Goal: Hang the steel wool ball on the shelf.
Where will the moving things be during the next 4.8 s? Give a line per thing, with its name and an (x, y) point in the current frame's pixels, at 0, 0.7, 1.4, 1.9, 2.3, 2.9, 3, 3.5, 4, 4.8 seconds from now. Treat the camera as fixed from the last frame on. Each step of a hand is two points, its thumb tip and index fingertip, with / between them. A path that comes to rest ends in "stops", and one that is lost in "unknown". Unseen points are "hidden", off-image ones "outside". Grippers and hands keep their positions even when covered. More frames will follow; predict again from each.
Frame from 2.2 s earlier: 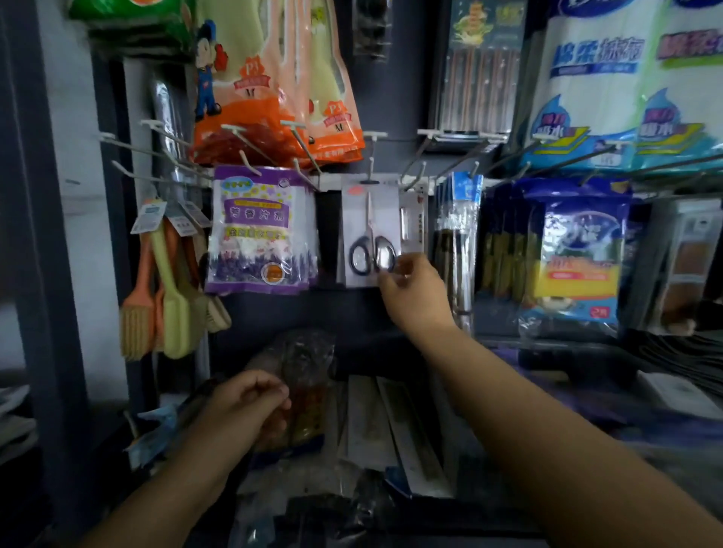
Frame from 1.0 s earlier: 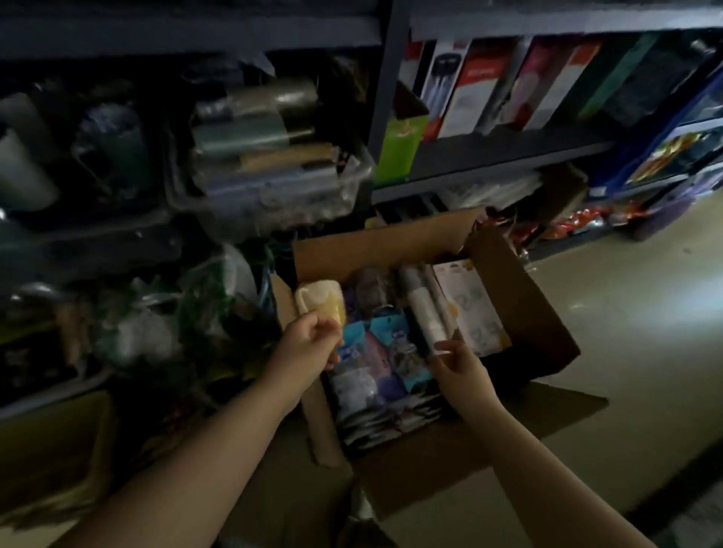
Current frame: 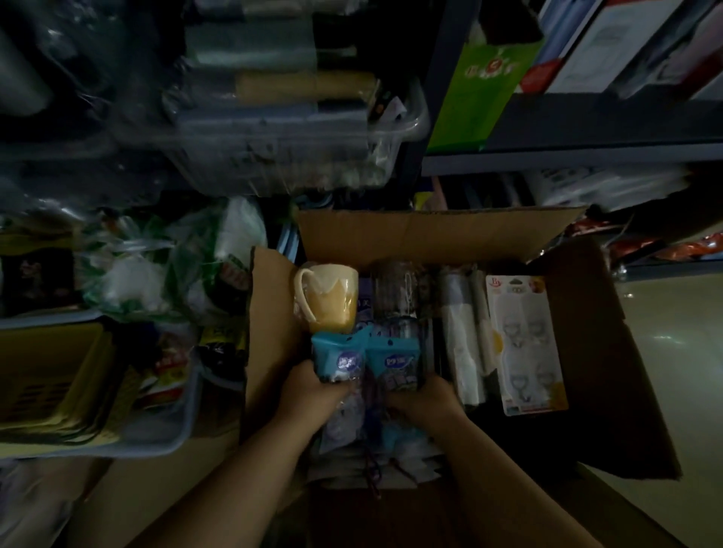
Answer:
teal steel wool pack: (394, 379) (331, 105) hidden hidden hidden hidden hidden hidden hidden hidden
teal steel wool pack: (341, 388) (221, 268) hidden hidden hidden hidden hidden hidden hidden hidden
left hand: (356, 386)/(346, 371) (251, 228)/(235, 178) unknown
right hand: (370, 399)/(397, 383) (306, 88)/(321, 110) unknown

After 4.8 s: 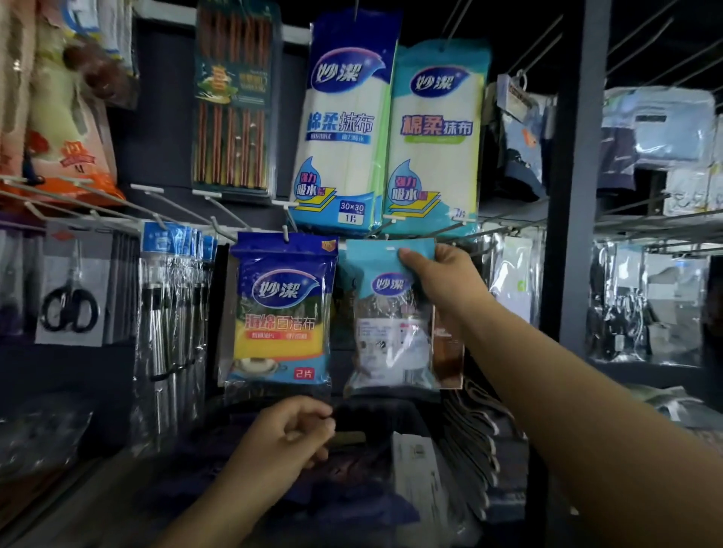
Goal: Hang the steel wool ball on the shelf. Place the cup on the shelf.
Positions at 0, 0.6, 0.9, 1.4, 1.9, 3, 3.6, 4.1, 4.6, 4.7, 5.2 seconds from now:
teal steel wool pack: (390, 316) (364, 371) (343, 375) (389, 309) (390, 304) (363, 306) hidden hidden hidden hidden hidden
left hand: (329, 425)/(333, 418) (401, 406)/(358, 361) (312, 372)/(360, 467) (296, 398)/(310, 400) (283, 418)/(295, 415) (287, 447)/(301, 447) outside outside outside outside outside
right hand: (399, 252)/(397, 256) (379, 300)/(381, 321) (402, 294)/(376, 314) (398, 244)/(398, 252) (390, 245)/(395, 249) (430, 327)/(434, 330) outside unknown

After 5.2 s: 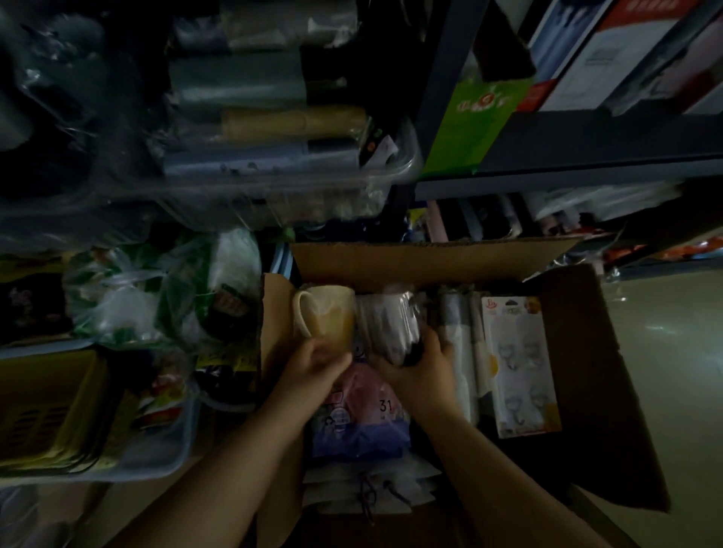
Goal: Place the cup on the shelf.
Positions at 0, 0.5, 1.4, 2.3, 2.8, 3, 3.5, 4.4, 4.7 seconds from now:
clear glass cup: (390, 323) (279, 340) (183, 391) outside outside outside outside outside (4, 156)
cream and yellow mug: (327, 316) (327, 316) (338, 326) outside (13, 137) (14, 128) stops
left hand: (352, 352)/(340, 341) (308, 351)/(288, 292) (228, 363)/(204, 343) outside outside outside unknown
right hand: (372, 357)/(415, 320) (371, 365)/(379, 337) (319, 338)/(341, 298) outside outside/(26, 97) outside/(27, 94) outside outside (28, 198)/(48, 118)

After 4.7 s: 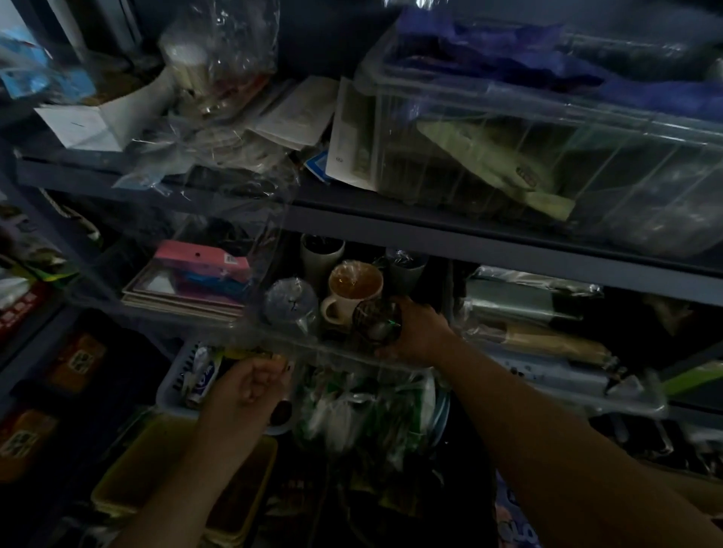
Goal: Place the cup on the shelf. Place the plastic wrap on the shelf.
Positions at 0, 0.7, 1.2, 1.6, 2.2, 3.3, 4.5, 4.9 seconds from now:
white and grey wrapped roll: outside outside outside outside outside outside (464, 431) (507, 411)
black and tan wrapped roll: hidden hidden hidden hidden outside outside (529, 301) (544, 305)
left hand: (287, 379)/(286, 375) (422, 445)/(427, 443) outside outside outside outside/(568, 539) (464, 397)/(448, 390) (505, 395)/(486, 384)
right hand: (376, 350)/(390, 300) (558, 458)/(563, 431) outside outside outside outside (570, 321)/(564, 293) (569, 382)/(561, 334)

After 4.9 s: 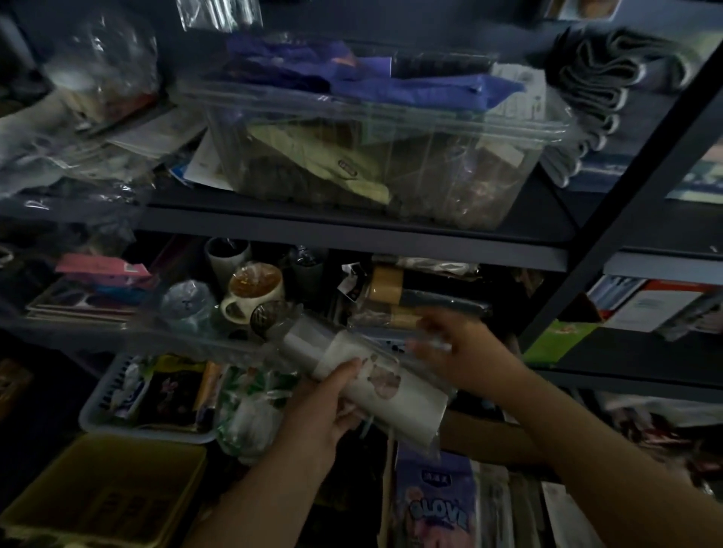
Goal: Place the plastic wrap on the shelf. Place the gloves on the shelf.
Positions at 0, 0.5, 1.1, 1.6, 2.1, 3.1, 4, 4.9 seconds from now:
white and grey wrapped roll: (364, 379) (405, 317) (414, 323) stops
bunch of purple glove packs: (436, 503) (436, 503) (436, 503) (443, 539) (438, 542) outside (332, 546) outside
left hand: (358, 363)/(350, 358) (362, 362)/(367, 367) (365, 431)/(372, 433) (414, 536)/(414, 530) (381, 543)/(384, 533) outside/(408, 527) (320, 538)/(316, 502) (321, 536)/(318, 502)
right hand: (404, 345)/(411, 306) (439, 350)/(432, 290) (480, 373)/(481, 344) outside outside outside outside outside/(443, 545)

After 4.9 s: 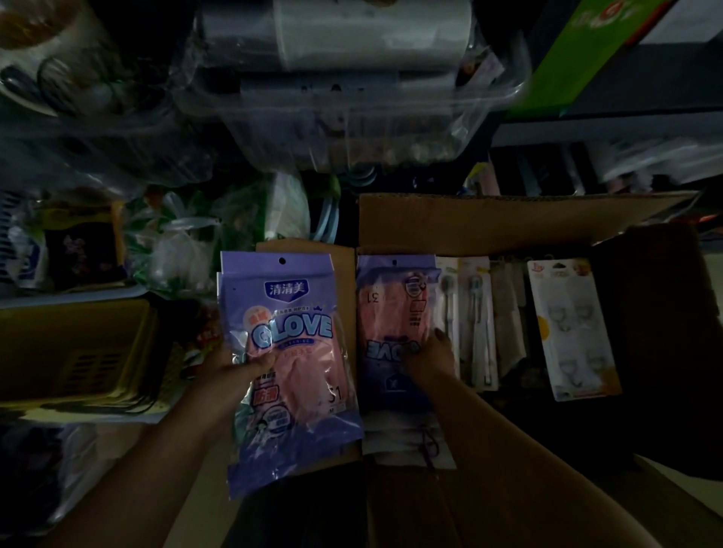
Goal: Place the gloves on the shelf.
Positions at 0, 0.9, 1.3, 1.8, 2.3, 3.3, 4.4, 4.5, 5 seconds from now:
bunch of purple glove packs: (289, 367) (249, 334) outside hidden hidden hidden hidden hidden hidden
purple pack of pink gloves: (398, 337) (499, 325) hidden hidden hidden hidden hidden hidden hidden
left hand: (277, 356)/(269, 326) (213, 313)/(199, 280) outside unknown
right hand: (407, 351)/(420, 336) (518, 355)/(495, 286) unknown

